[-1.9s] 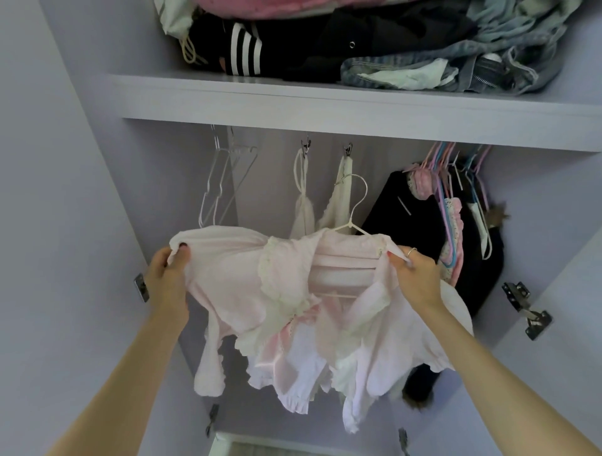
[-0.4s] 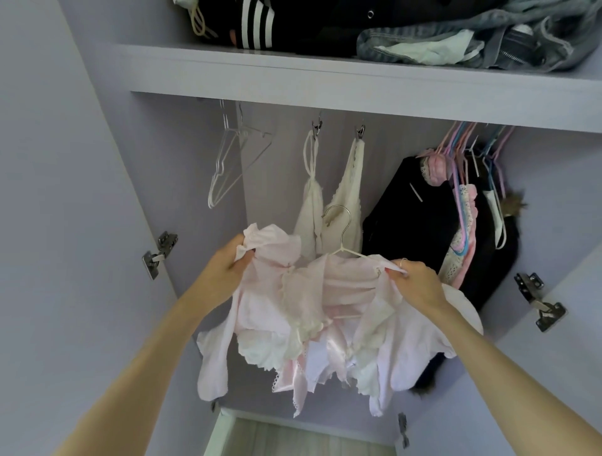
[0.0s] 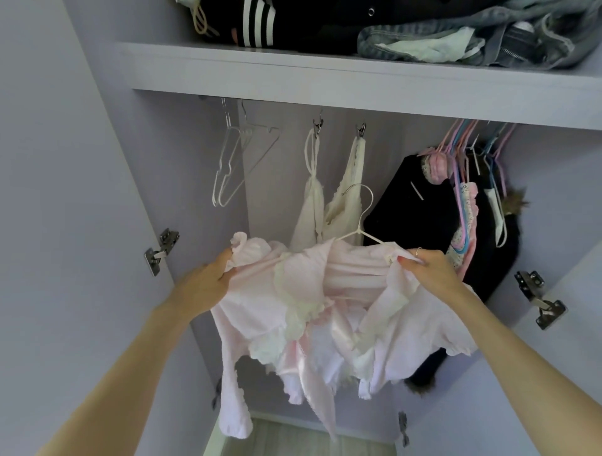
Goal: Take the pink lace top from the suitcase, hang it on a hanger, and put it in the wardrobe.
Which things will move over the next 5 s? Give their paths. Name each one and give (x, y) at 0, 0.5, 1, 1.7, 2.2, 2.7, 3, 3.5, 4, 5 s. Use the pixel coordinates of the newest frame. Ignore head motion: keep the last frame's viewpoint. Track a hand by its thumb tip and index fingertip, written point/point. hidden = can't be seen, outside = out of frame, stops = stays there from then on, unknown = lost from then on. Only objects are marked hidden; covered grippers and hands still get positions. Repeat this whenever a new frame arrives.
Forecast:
pink lace top: (329, 315) (329, 311) (336, 305) (329, 297) (394, 331) (413, 268) (405, 237) (399, 232) (412, 274) (412, 274)
white wire hanger: (360, 235) (349, 229) (339, 218) (336, 204) (393, 237) (445, 158) (416, 162) hidden hidden hidden
left hand: (233, 264)/(232, 244) (206, 247)/(220, 253) (212, 256)/(186, 239) (272, 211)/(276, 229) (306, 238)/(311, 225) (356, 163)/(364, 120) (359, 127)/(364, 79) (354, 127)/(365, 83) (372, 234)/(382, 210) outside
right hand: (401, 258)/(400, 271) (395, 255)/(392, 261) (391, 240)/(387, 235) (411, 262)/(425, 276) (437, 285)/(437, 290) (450, 214)/(446, 218) (446, 166)/(449, 178) (442, 181)/(441, 192) (470, 266)/(464, 256) outside

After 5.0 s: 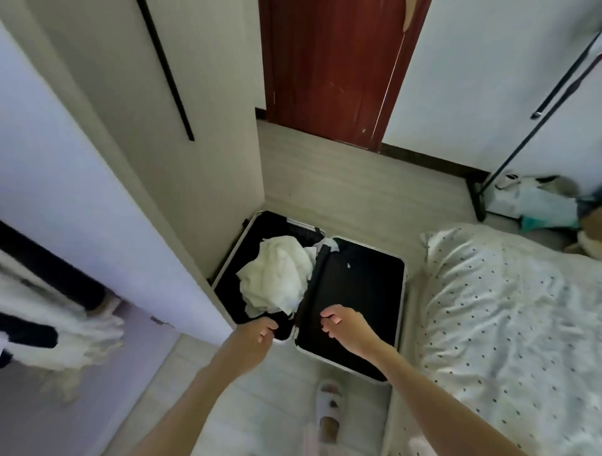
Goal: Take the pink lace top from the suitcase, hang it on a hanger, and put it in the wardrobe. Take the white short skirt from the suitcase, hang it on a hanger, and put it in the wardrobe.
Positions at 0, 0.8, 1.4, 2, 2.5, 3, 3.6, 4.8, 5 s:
white pleated short skirt: (276, 273) (276, 273) (281, 271) (297, 243) (308, 301) outside outside outside outside
left hand: (269, 331)/(278, 324) (289, 288)/(287, 281) (290, 284)/(289, 282) (284, 226)/(288, 227) (295, 270)/(291, 274) outside outside unknown
right hand: (323, 318)/(320, 314) (329, 291)/(326, 293) (335, 302)/(332, 305) (334, 258)/(332, 265) (315, 250)/(313, 280) (269, 411)/(263, 413) outside outside outside

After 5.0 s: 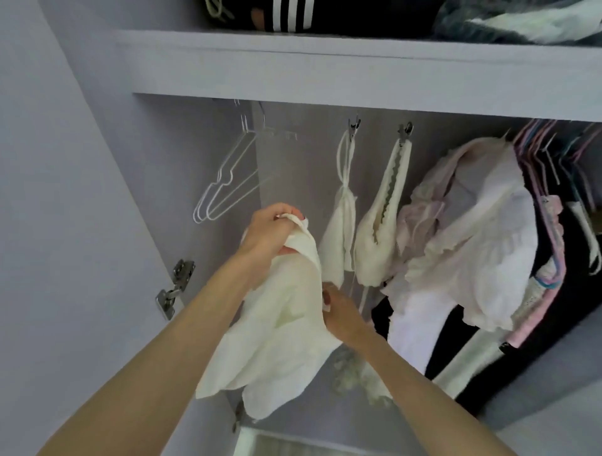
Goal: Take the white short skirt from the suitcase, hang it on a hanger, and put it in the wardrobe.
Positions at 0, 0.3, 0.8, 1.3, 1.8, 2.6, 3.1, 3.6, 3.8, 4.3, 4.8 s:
white pleated short skirt: (277, 324) (274, 306) (298, 314) (238, 332) (229, 331) (235, 321) (249, 333) (266, 345) (266, 354) (277, 343) (293, 332)
white wire hanger: (252, 165) (252, 165) (252, 165) (252, 165) (257, 160) (298, 163) (331, 229) (354, 286) (359, 297) (343, 301) (337, 304)
left hand: (293, 227)/(305, 218) (246, 206)/(255, 198) (233, 260)/(237, 261) (225, 252)/(231, 253) (211, 253)/(220, 255) (219, 247)/(228, 248) (239, 253)/(239, 247) (246, 253)/(246, 254) (245, 261)/(241, 262) (297, 258)/(295, 254) (312, 303)/(320, 269)
right hand: (309, 303)/(313, 288) (338, 295)/(342, 295) (368, 260)/(365, 265) (284, 223)/(278, 224) (224, 160)/(218, 165) (297, 154)/(294, 140) (339, 198)/(334, 218) (366, 260)/(354, 278) (375, 266)/(379, 291) (327, 262)/(326, 288) (356, 249)/(346, 276)

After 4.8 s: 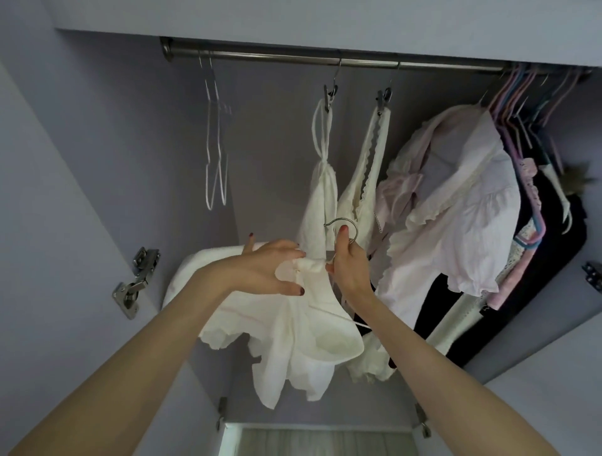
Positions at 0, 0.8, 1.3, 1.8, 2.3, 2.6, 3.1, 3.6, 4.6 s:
white pleated short skirt: (282, 320) (276, 343) (246, 330) (246, 343) (298, 315) (308, 321) (302, 331) (319, 303) (342, 316)
white wire hanger: (325, 287) (317, 245) (287, 233) (271, 234) (295, 252) (313, 255) (294, 250) (331, 212) (350, 216)
left hand: (301, 287)/(306, 250) (292, 242)/(289, 243) (257, 194)/(253, 244) (230, 191)/(209, 222) (274, 235)/(270, 241) (285, 238)/(287, 238) (270, 233)/(268, 252) (243, 212)/(249, 241) (284, 235)/(284, 233)
right hand: (344, 224)/(335, 255) (356, 257)/(347, 275) (297, 264)/(295, 261) (310, 295)/(306, 287) (399, 252)/(401, 250) (387, 230)/(387, 243) (345, 262)/(329, 254) (390, 219)/(406, 227) (409, 236)/(415, 239)

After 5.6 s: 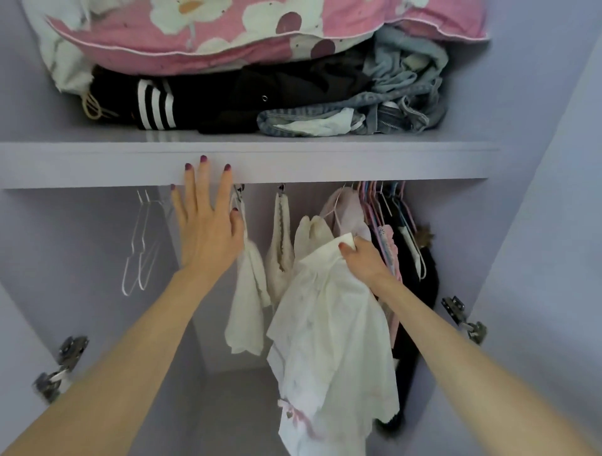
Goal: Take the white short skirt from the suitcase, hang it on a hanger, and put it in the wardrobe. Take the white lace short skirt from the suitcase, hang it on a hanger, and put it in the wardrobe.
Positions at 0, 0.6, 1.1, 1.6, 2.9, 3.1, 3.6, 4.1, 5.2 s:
white pleated short skirt: (331, 338) (321, 300) (333, 306) (325, 283) stops
white wire hanger: (332, 218) (337, 202) (330, 198) stops
cream scalloped camisole on clip hanger: (280, 249) (280, 249) (280, 249) (276, 263) (233, 270) stops
left hand: (230, 209)/(223, 167) (234, 200)/(217, 157) (194, 209)/(195, 164) (147, 205)/(134, 159) (198, 286)/(201, 262) (255, 354)/(263, 346) outside outside outside
right hand: (342, 241)/(340, 247) (338, 212)/(347, 212) (306, 227)/(311, 209) (267, 217)/(286, 215) (258, 296)/(255, 306) (310, 365)/(305, 367) outside outside outside

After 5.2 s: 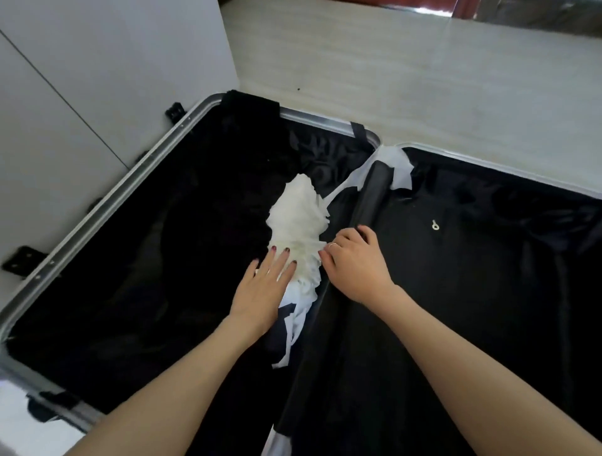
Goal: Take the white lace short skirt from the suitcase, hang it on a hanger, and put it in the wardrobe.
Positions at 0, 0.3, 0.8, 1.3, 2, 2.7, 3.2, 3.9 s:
white lace short skirt: (297, 240) (293, 241) (259, 270) hidden hidden hidden hidden hidden
left hand: (280, 290)/(291, 250) (281, 299)/(291, 277) (261, 292)/(249, 288) unknown
right hand: (324, 249)/(332, 261) (322, 254)/(329, 268) (318, 256)/(310, 266) unknown

